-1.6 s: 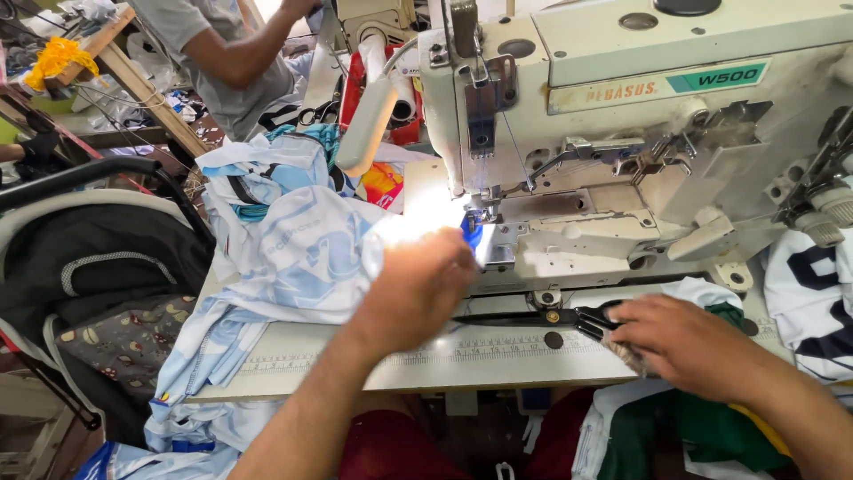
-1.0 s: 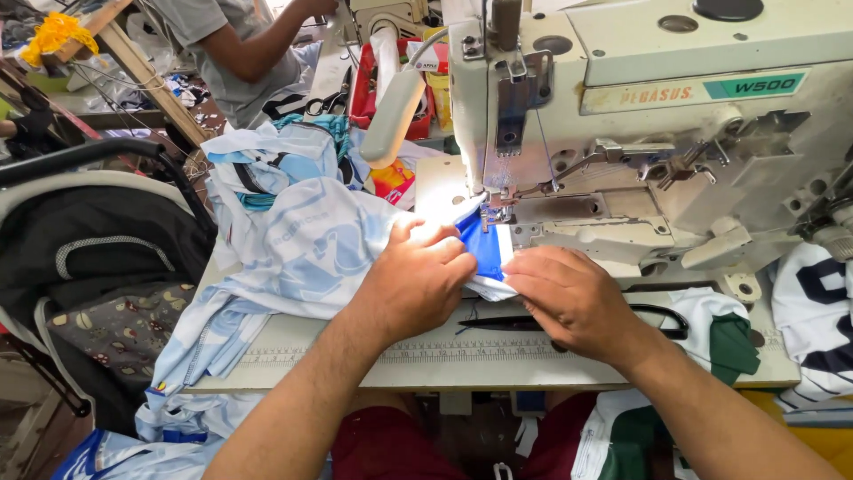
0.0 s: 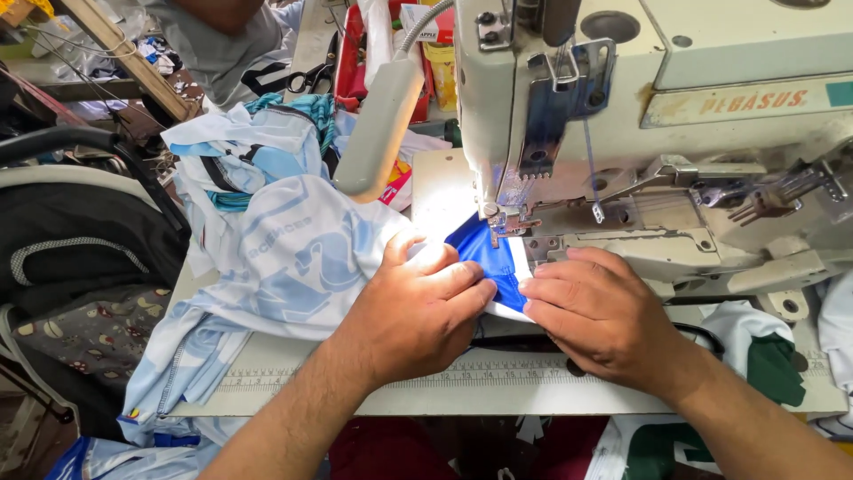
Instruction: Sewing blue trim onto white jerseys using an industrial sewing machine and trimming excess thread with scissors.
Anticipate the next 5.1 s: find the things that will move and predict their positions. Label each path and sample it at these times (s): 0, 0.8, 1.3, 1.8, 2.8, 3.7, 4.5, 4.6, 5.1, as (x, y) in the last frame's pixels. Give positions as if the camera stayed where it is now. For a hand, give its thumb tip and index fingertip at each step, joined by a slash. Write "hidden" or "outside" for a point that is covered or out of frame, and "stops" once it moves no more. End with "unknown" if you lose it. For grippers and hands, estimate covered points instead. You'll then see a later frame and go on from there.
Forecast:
white and light blue jersey with blue trim: (304, 264) (325, 273) (315, 278) (308, 275) (305, 262) stops
left hand: (471, 307)/(491, 291) (492, 330)/(503, 333) (495, 348)/(496, 370) (517, 354)/(490, 296) (487, 297)/(483, 293) (501, 318)/(490, 261) (498, 325)/(489, 281) (500, 319)/(491, 275) (499, 329)/(496, 296)
right hand: (532, 320)/(527, 316) (541, 299)/(531, 293) (538, 314)/(520, 301) (544, 330)/(532, 321) (528, 309)/(520, 299) (523, 307)/(509, 297) (519, 311)/(511, 301) (519, 307)/(511, 298) (512, 308)/(514, 302)

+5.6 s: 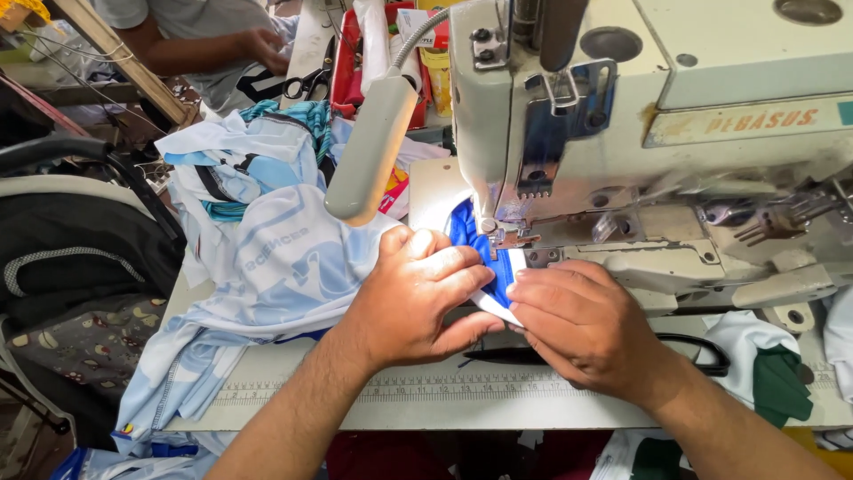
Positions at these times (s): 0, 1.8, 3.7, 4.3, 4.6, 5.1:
white and light blue jersey with blue trim: (296, 264) (281, 288) (275, 267) (272, 312) stops
large black scissors with cloth-wrapped handle: (593, 359) (593, 359) hidden (603, 363) (578, 401) (546, 394)
left hand: (500, 325)/(487, 279) (499, 308)/(484, 262) (395, 177)/(405, 171) (370, 283)/(385, 300) (368, 286)/(394, 280) (365, 285)/(392, 286)
right hand: (520, 319)/(509, 309) outside unknown

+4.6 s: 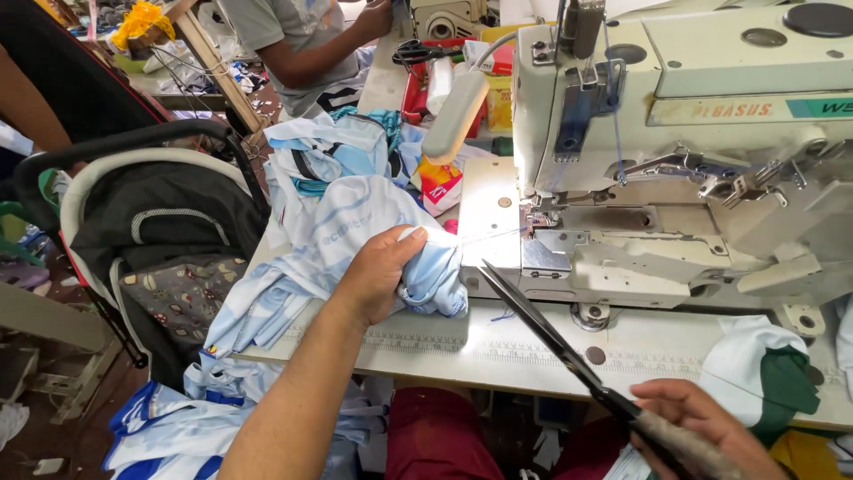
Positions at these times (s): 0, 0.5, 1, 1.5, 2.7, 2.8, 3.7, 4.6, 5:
white and light blue jersey with blue trim: (346, 240) (343, 240) (345, 240) (353, 256) (346, 261) (351, 261) (354, 258) (351, 262) (362, 258)
large black scissors with cloth-wrapped handle: (593, 383) (561, 368) (549, 367) (586, 401) (531, 430) (533, 427) (557, 442) (614, 456) (609, 457)
left hand: (423, 230)/(441, 234) (420, 230)/(440, 237) (419, 230)/(435, 242) (409, 346)/(441, 344) (368, 350)/(362, 321) (371, 363)/(375, 333) (374, 372)/(366, 344) (452, 324)/(470, 311) (430, 317)/(438, 310)
right hand: (675, 422)/(637, 394) (607, 410)/(584, 374) (596, 430)/(577, 383) outside/(640, 436) outside/(581, 460) outside/(580, 456) outside/(608, 479) outside outside

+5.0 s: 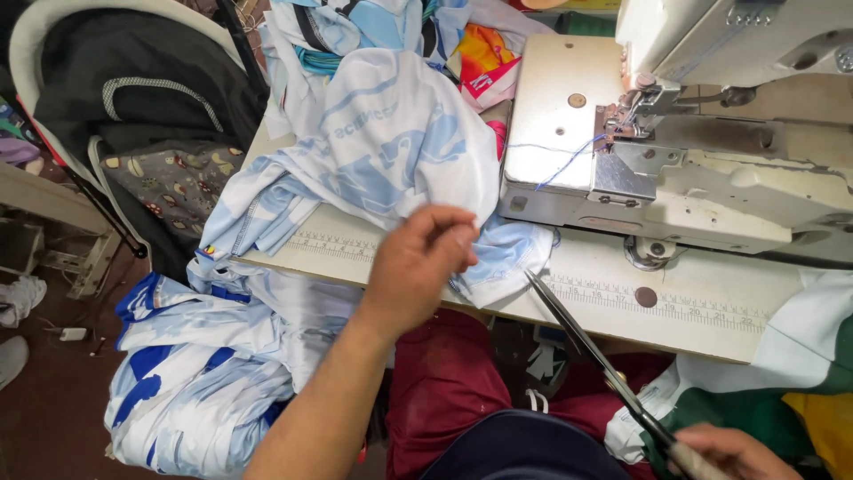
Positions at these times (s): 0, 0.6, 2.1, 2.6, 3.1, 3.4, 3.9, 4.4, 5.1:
white and light blue jersey with blue trim: (386, 153) (386, 151) (293, 165) (345, 87) (379, 274) (401, 256) (419, 246) (450, 132) (423, 152)
large black scissors with cloth-wrapped handle: (621, 387) (608, 369) (696, 298) (729, 281) stops
left hand: (467, 235)/(475, 226) (465, 275)/(471, 280) outside outside (283, 52)/(274, 35) (392, 179)/(373, 145) (323, 159)/(327, 165) outside outside
right hand: (699, 479)/(678, 432) (684, 445)/(655, 412) (773, 370)/(744, 338) (403, 410)/(430, 281) (658, 243)/(637, 224) (585, 324)/(591, 295) unknown

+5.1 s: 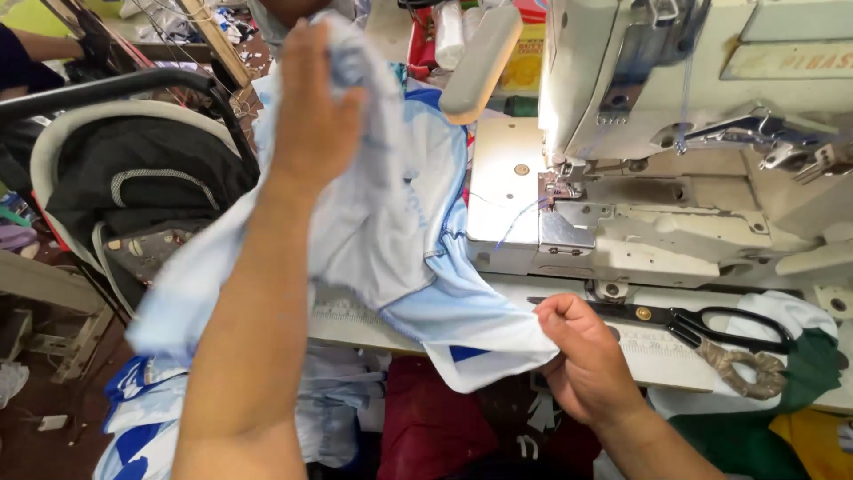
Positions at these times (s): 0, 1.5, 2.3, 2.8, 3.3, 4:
white and light blue jersey with blue trim: (373, 227) (361, 205) (359, 225) (362, 215) (368, 171) (364, 162)
left hand: (350, 92)/(322, 24) (429, 333)/(427, 321) (462, 366)/(469, 363) (377, 340)/(392, 327) (518, 186)/(517, 184) (552, 157)/(559, 153)
right hand: (544, 313)/(543, 315) (502, 322)/(491, 305) (515, 337)/(505, 341) (465, 337)/(454, 336) (545, 271)/(536, 252) (581, 253)/(569, 237)

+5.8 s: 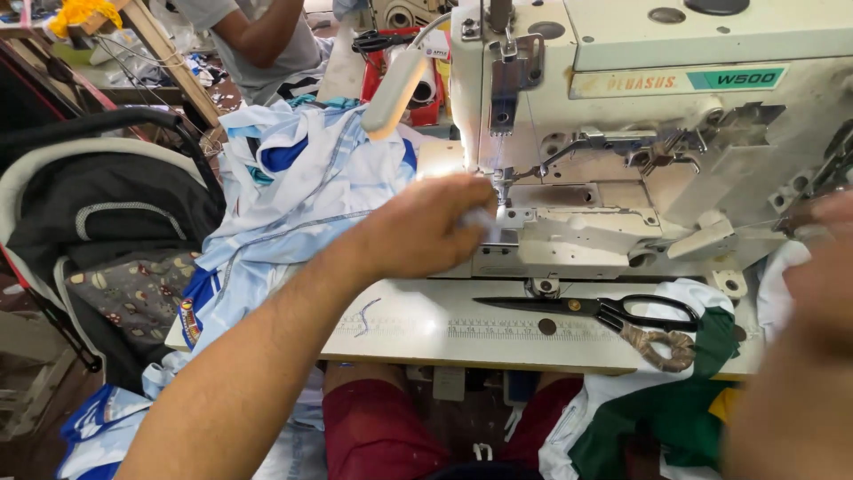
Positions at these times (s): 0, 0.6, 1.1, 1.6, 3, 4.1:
white and light blue jersey with blue trim: (307, 200) (315, 194) (311, 187) (328, 177) (305, 179) (302, 190)
left hand: (479, 226)/(480, 226) (511, 168)/(513, 172) (495, 175)/(521, 167) (481, 256)/(477, 216) (465, 238)/(464, 229) (501, 169)/(501, 169)
right hand: (801, 249)/(823, 208) (506, 202)/(508, 198) (507, 201)/(509, 203) (519, 258)/(521, 259) (493, 244)/(489, 247) (503, 213)/(501, 201)

